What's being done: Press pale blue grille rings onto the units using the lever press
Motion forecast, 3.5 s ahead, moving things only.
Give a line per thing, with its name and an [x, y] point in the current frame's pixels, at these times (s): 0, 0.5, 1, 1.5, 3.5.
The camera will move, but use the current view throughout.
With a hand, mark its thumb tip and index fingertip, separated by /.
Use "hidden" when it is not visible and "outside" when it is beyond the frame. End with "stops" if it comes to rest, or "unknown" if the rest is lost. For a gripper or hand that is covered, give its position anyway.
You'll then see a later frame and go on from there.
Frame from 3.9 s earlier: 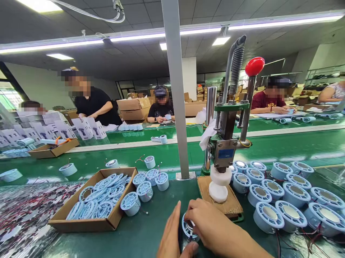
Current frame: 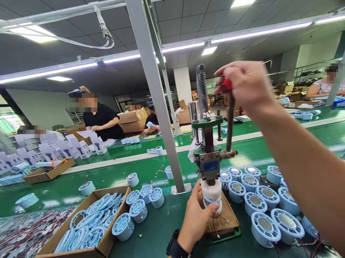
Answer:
press lever with red knob: [231, 115] [228, 119] [225, 122] [226, 121] [229, 111]
pale blue round unit: [169, 172] [165, 170] [161, 168] [159, 167] [166, 209]
pale blue round unit: [133, 179] [133, 179] [146, 170] [159, 178] [156, 227]

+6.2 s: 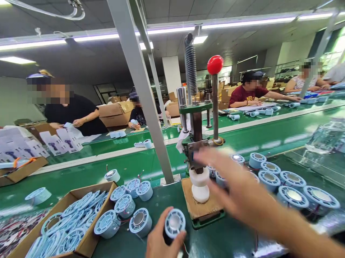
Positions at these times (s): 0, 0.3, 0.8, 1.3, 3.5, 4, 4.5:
press lever with red knob: [215, 99] [211, 98] [212, 99] [243, 178] [214, 100] stops
pale blue round unit: [175, 225] [182, 184] [197, 185] [196, 187] hidden hidden hidden
pale blue grille ring: [175, 221] [184, 182] [202, 183] hidden hidden hidden hidden
pale blue round unit: [112, 176] [112, 176] [112, 176] [112, 176] [112, 176] [154, 204] [200, 255]
pale blue grille ring: hidden hidden hidden hidden hidden [70, 202] [170, 248]
left hand: [180, 222]/[173, 204] [193, 184]/[187, 175] [209, 185]/[204, 176] [202, 195]/[189, 172] [119, 198]/[114, 195] [68, 203]/[71, 198] [169, 249]/[169, 229]
right hand: [210, 176]/[192, 155] [211, 47]/[198, 68] [208, 49]/[197, 62] outside unknown

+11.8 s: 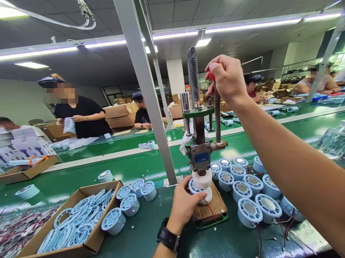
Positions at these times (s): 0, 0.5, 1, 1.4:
pale blue round unit: [198, 188] [203, 193] stops
pale blue round unit: [148, 191] [148, 191] [150, 194] [169, 214]
left hand: [206, 191]/[198, 176] [179, 194]/[175, 177] [147, 196]/[153, 191] [172, 217]/[172, 206]

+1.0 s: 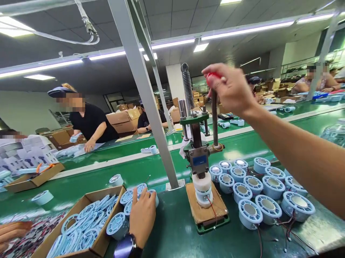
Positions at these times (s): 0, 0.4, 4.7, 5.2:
pale blue round unit: [153, 199] [172, 218] [177, 235] [178, 237]
left hand: [151, 201]/[156, 196] [175, 221]/[175, 211] unknown
right hand: [219, 80]/[211, 73] [208, 197]/[216, 172] unknown

